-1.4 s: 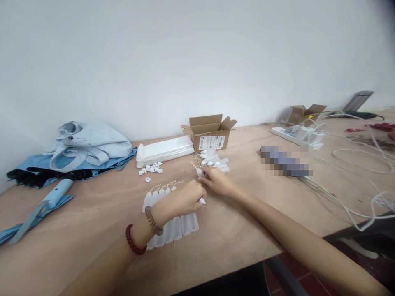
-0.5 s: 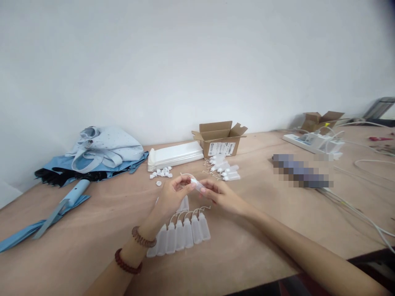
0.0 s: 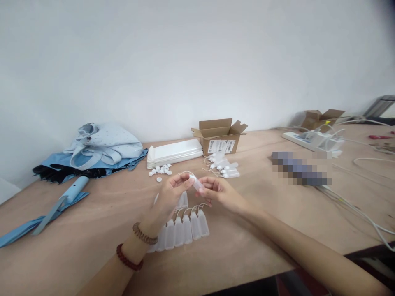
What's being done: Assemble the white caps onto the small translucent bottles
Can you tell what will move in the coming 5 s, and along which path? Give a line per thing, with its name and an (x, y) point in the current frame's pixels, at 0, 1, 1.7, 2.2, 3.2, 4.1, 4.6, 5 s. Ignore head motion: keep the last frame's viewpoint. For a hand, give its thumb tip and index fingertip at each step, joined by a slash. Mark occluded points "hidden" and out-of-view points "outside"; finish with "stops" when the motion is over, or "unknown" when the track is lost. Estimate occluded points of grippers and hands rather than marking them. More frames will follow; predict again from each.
small translucent bottle: (199, 186) (198, 187) (199, 185) (203, 185) (204, 184) (229, 161) stops
white bottle cap: (193, 178) (193, 180) (191, 183) (196, 186) (198, 185) (222, 160) hidden hidden
white bottle cap: (159, 179) (159, 179) (159, 179) (159, 179) (159, 179) (159, 179) (160, 179) (168, 173)
left hand: (196, 180)/(195, 180) (193, 179)/(194, 184) (195, 182)/(195, 193) (198, 190)/(201, 190) (197, 186)/(199, 194) (157, 180)/(163, 178) (159, 180)/(163, 178) (169, 178)/(169, 176)
right hand: (198, 190)/(196, 188) (199, 191)/(197, 195) (201, 182)/(200, 187) (205, 175)/(211, 186) (203, 184)/(202, 188) (227, 162)/(222, 157) (229, 165)/(223, 163) (218, 180)/(214, 182)

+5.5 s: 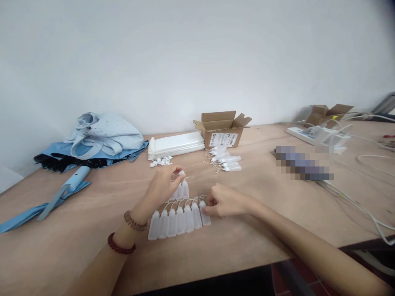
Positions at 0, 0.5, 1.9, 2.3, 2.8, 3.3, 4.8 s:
small translucent bottle: (205, 214) (207, 187) (203, 178) (202, 180) (203, 175) (202, 179) (204, 175)
white bottle cap: (181, 173) (193, 179) (195, 177) (195, 179) (189, 200) (190, 199) (193, 177)
left hand: (184, 175)/(184, 172) (196, 181)/(199, 182) (196, 179)/(199, 177) (198, 177)/(198, 185) (189, 193)/(193, 191) (192, 200)/(193, 198) (191, 174)/(192, 177)
right hand: (206, 209)/(222, 213) (205, 189)/(213, 194) (205, 172)/(207, 186) (203, 174)/(207, 188) (206, 170)/(208, 184) (204, 173)/(205, 185) (207, 170)/(207, 185)

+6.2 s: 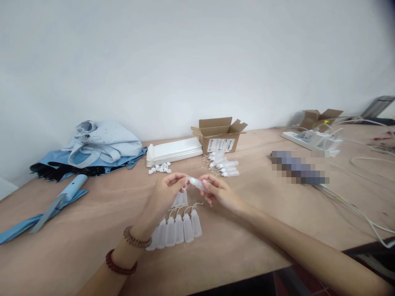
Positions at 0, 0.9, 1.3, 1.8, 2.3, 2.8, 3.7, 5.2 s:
small translucent bottle: (198, 184) (201, 186) (203, 187) (204, 188) (204, 190) (205, 188) (202, 184) (202, 187)
white bottle cap: (190, 180) (191, 183) (194, 185) stops
left hand: (190, 178)/(191, 179) (195, 183)/(195, 181) (197, 188)/(198, 183) (197, 190)/(200, 189) (197, 187)/(197, 200) (199, 189)/(201, 188) (195, 182)/(195, 194) (197, 185)/(195, 200)
right hand: (202, 180)/(200, 184) (203, 177)/(204, 184) (205, 176)/(204, 184) (205, 176)/(203, 185) (204, 176)/(203, 186) (205, 175)/(204, 186) (204, 181)/(202, 185) (203, 180)/(209, 192)

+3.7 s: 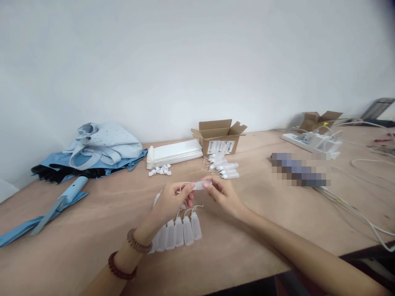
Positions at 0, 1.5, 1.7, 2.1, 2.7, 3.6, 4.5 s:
small translucent bottle: (202, 186) (201, 189) (201, 186) (229, 157) (225, 158) hidden hidden
small translucent bottle: (196, 226) (196, 226) (196, 226) (196, 226) (196, 226) (196, 227) (200, 200)
white bottle cap: (193, 187) (195, 189) (194, 187) (222, 157) (219, 157) hidden hidden
white bottle cap: hidden hidden hidden hidden (166, 173) (174, 175) (194, 188)
left hand: (195, 184)/(195, 197) (197, 187)/(195, 202) (196, 186)/(195, 199) (158, 173)/(159, 167) (167, 177)/(173, 175) (175, 177)/(179, 170) (194, 191)/(196, 184)
right hand: (204, 184)/(201, 187) (203, 182)/(209, 194) (203, 180)/(209, 191) (232, 158)/(228, 154) (228, 158)/(224, 156) (203, 236)/(195, 234) (208, 214)/(199, 211)

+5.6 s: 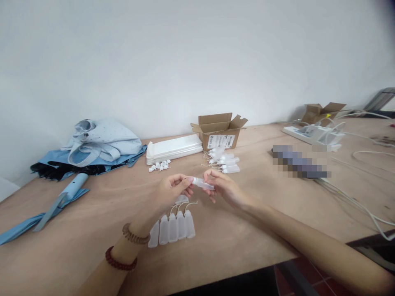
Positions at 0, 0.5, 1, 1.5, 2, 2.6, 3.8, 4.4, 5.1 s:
small translucent bottle: (204, 184) (205, 185) (204, 189) (202, 184) (203, 185) (205, 184) (226, 155) (226, 156) hidden
white bottle cap: (194, 181) (196, 182) (195, 187) (193, 184) (197, 186) (197, 185) (219, 155) (219, 156) hidden
left hand: (195, 179)/(194, 184) (196, 182)/(197, 187) (197, 185)/(198, 195) (195, 181)/(195, 197) (200, 187)/(200, 195) (200, 187)/(197, 201) (160, 172)/(166, 170) (161, 173)/(165, 172) (160, 173)/(167, 173)
right hand: (208, 181)/(207, 183) (209, 180)/(208, 182) (205, 179)/(206, 184) (202, 185)/(196, 183) (204, 179)/(202, 186) (206, 179)/(213, 191) (226, 152)/(221, 150) (227, 154)/(221, 153) (213, 167)/(208, 166)

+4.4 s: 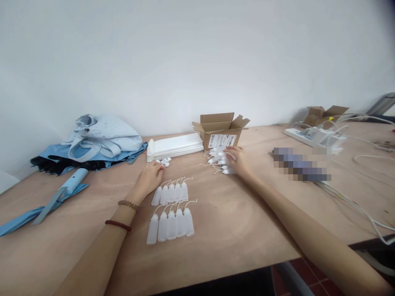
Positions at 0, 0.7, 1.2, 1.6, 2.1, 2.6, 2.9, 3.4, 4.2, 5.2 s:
small translucent bottle: (189, 222) (189, 222) (188, 223) (192, 221) (196, 193) (197, 194) (199, 187) (203, 183) stops
white bottle cap: (162, 167) (163, 168) (169, 161) (178, 168) (183, 177) (189, 183) (191, 183) (193, 181) (194, 184) (195, 183)
left hand: (161, 170)/(165, 170) (160, 170)/(167, 171) (171, 168)/(173, 167) (181, 171)/(177, 170) (186, 174)/(187, 177) (192, 184)/(192, 185) (193, 182)/(193, 182) (195, 182)/(196, 180) (196, 187)/(196, 185) (197, 183)/(197, 186)
right hand: (227, 154)/(222, 153) (213, 166)/(209, 165) (190, 233)/(188, 233) (191, 237)/(189, 236) (201, 205)/(194, 205) (205, 202)/(200, 207) (203, 184)/(202, 188) (205, 178)/(205, 180) stops

